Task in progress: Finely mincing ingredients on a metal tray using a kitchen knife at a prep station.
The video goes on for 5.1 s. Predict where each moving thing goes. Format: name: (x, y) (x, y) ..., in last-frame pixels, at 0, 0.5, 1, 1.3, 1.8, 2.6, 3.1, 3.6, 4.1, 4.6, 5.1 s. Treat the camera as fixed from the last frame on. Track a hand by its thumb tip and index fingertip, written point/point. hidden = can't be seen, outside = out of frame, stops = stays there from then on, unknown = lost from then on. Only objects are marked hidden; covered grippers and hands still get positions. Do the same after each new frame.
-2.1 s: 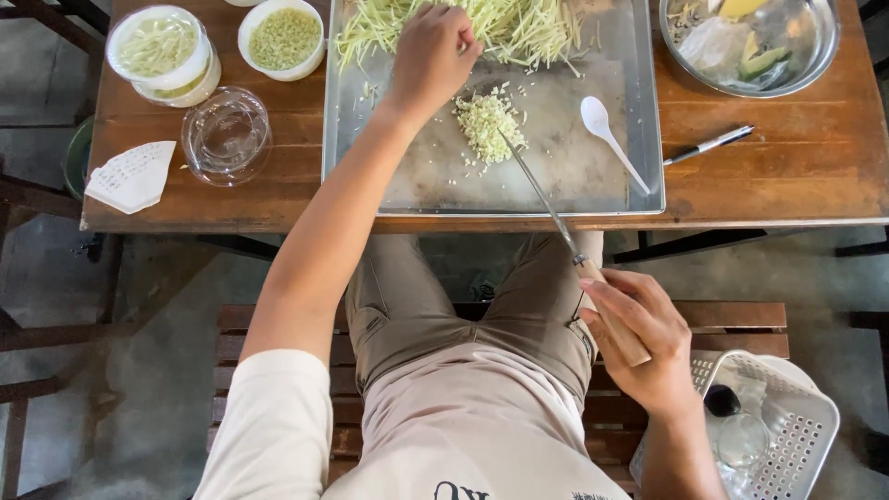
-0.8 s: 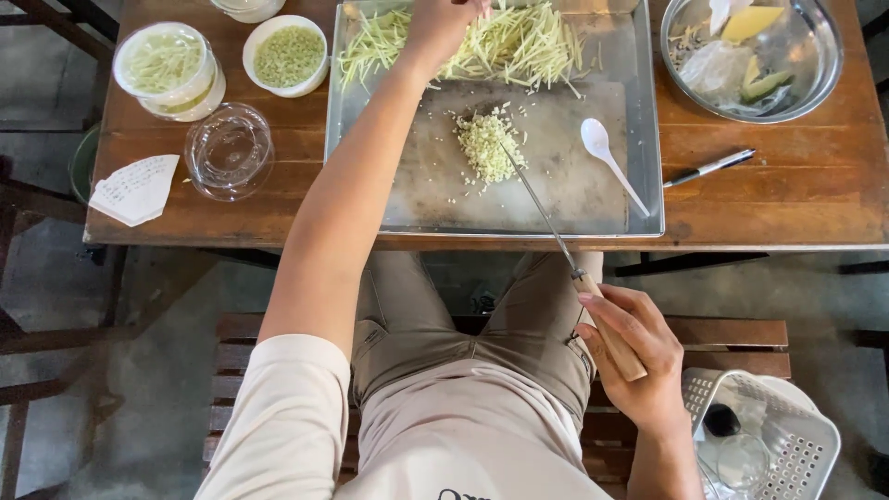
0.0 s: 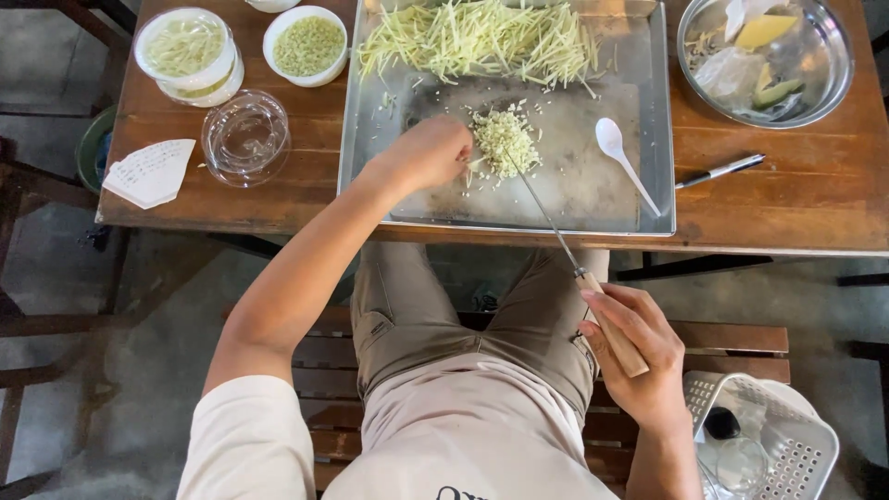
kitchen knife with wooden handle: (572, 260) (552, 264) (553, 264) (556, 273) (548, 273) (551, 256) (542, 253) (542, 253) (540, 251) (532, 249) (527, 254)
small bunch of pale green vegetable strips: (475, 162) (467, 168) (464, 167) (463, 167) (465, 165) (461, 161) stops
left hand: (464, 166)/(444, 166) (459, 153)/(450, 175) (466, 153)/(469, 137) (447, 168)/(438, 159) (460, 165)/(455, 155) (458, 172)/(450, 159) (455, 170)/(454, 161) (436, 173)/(434, 149) (434, 171)/(434, 148) (455, 169)/(456, 159) (455, 162)/(455, 168)
right hand: (585, 322)/(586, 297) (568, 318)/(568, 293) (570, 313)/(569, 290) (575, 322)/(576, 298) (567, 321)/(566, 300) (566, 302)/(567, 281) (552, 294)/(550, 275) (556, 296)/(555, 278) (554, 294)/(554, 275) (548, 286)/(547, 270) (540, 295)/(538, 276)

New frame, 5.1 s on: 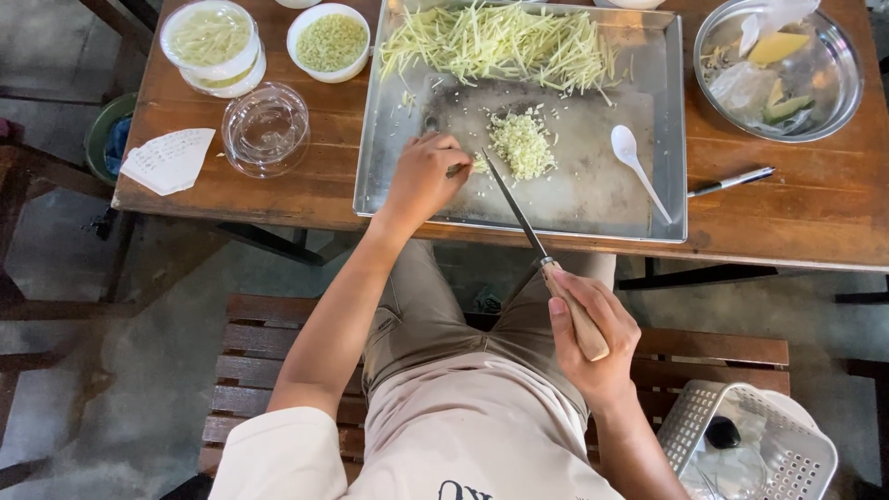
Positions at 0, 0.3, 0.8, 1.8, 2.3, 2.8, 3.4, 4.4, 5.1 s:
kitchen knife with wooden handle: (542, 254) (534, 256) (537, 258) (529, 259) (533, 257) (546, 262) (535, 258) (522, 252) (530, 256)
right hand: (554, 295)/(552, 277) (540, 294)/(538, 276) (546, 296)/(542, 277) (539, 296)/(533, 279) (543, 290)/(538, 274) (563, 300)/(557, 283) (552, 295)/(545, 277) (531, 290)/(524, 273) (542, 292)/(536, 275)

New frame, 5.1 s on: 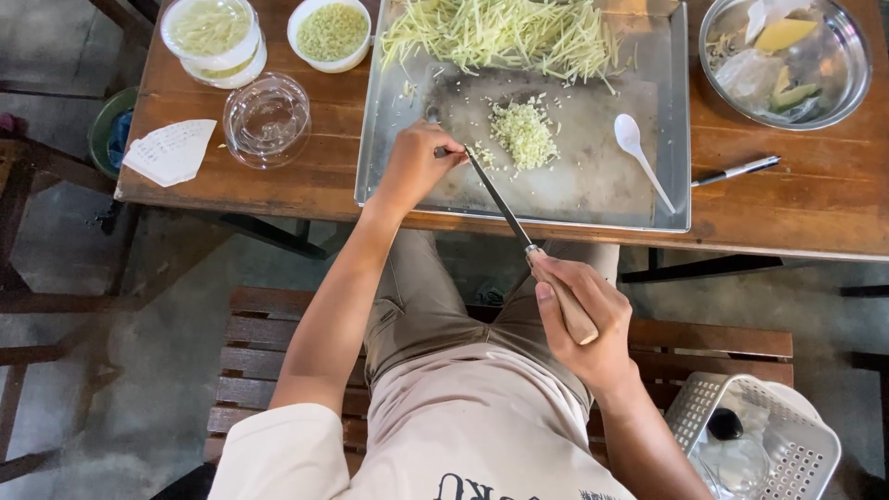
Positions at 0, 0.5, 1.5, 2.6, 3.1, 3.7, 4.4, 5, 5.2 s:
left hand: (464, 159)/(463, 154) (461, 156)/(459, 162) (459, 159)/(457, 157) (457, 157)/(456, 161) (456, 157)/(455, 158) stops

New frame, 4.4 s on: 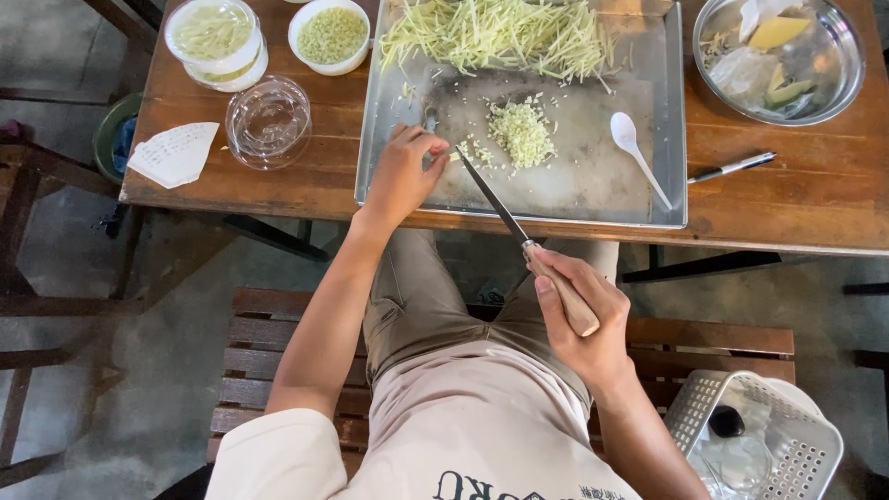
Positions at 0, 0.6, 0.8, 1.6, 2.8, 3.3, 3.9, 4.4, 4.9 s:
kitchen knife with wooden handle: (525, 240) (521, 239) (514, 238) (507, 236) (523, 242) (508, 238) (510, 244) stops
right hand: (539, 274)/(531, 253) (534, 273)/(527, 254) (526, 275)/(521, 256) (517, 274)/(511, 255) (539, 278)/(532, 261) (519, 274)/(513, 256) (522, 279)/(514, 260) stops

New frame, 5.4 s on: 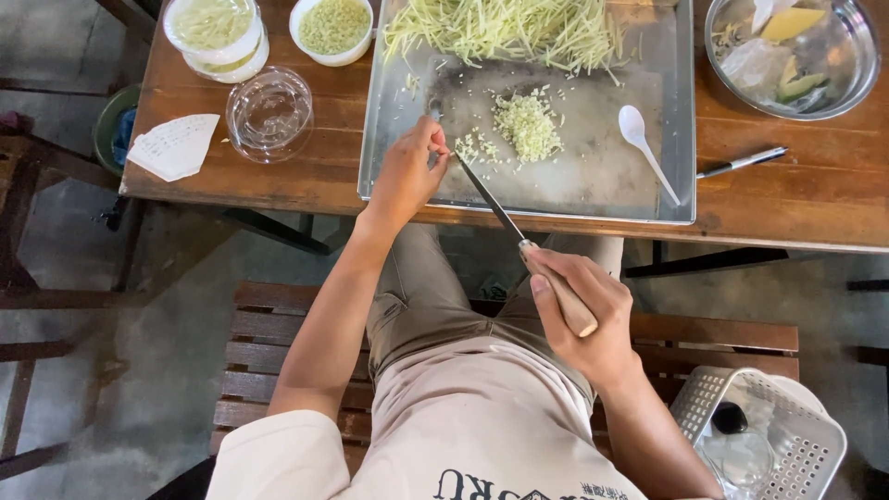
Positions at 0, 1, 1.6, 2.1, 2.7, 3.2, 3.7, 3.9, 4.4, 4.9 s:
kitchen knife with wooden handle: (524, 242) (522, 238) (516, 238) (560, 236) (537, 257) (524, 261) (539, 245) (529, 229) (551, 245) (574, 252)
left hand: (446, 158)/(439, 148) (445, 157)/(436, 153) (444, 157)/(433, 158) (459, 156)/(453, 148) (455, 172)/(451, 175) (453, 174)/(450, 178) (449, 132)/(452, 136) (443, 126)/(448, 131) (440, 137)/(452, 136) (442, 138)/(455, 140)
right hand: (537, 273)/(525, 255) (533, 272)/(525, 253) (528, 270)/(519, 253) (580, 273)/(569, 252) (554, 290)/(543, 275) (535, 300)/(529, 285) (558, 284)/(553, 265) (546, 268)/(543, 248) (574, 280)/(572, 262) (600, 287)/(596, 273)

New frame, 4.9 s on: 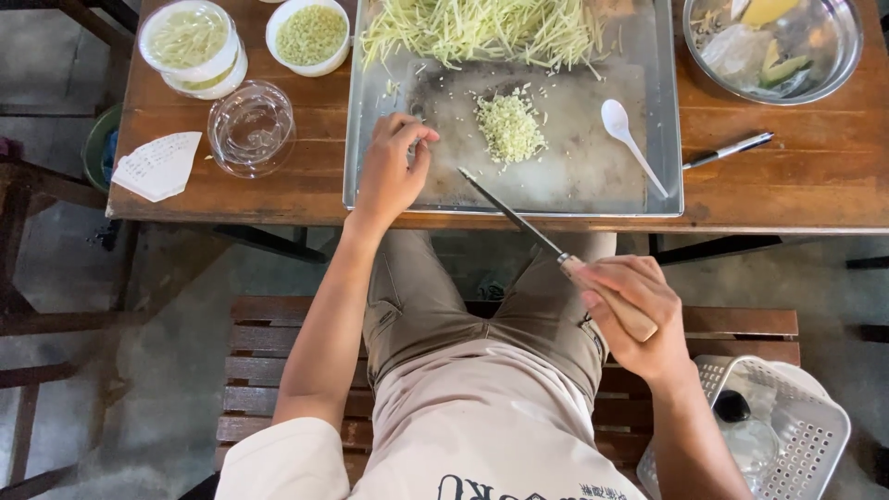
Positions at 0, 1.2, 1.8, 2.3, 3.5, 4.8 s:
kitchen knife with wooden handle: (558, 253) (642, 229) (666, 242) (664, 254) (651, 235) (637, 241)
few pale green vegetable strips: hidden hidden hidden hidden (560, 8) (461, 133)
left hand: (423, 144)/(436, 145) (534, 184)/(560, 143) (543, 71)/(524, 73) (557, 47)/(560, 40) (559, 19)/(523, 36) (454, 133)/(454, 143)
right hand: (586, 287)/(581, 273) (701, 263)/(680, 248) (731, 281)/(711, 268) (720, 287)/(702, 274) (711, 270)/(694, 257) (693, 273)/(675, 261)

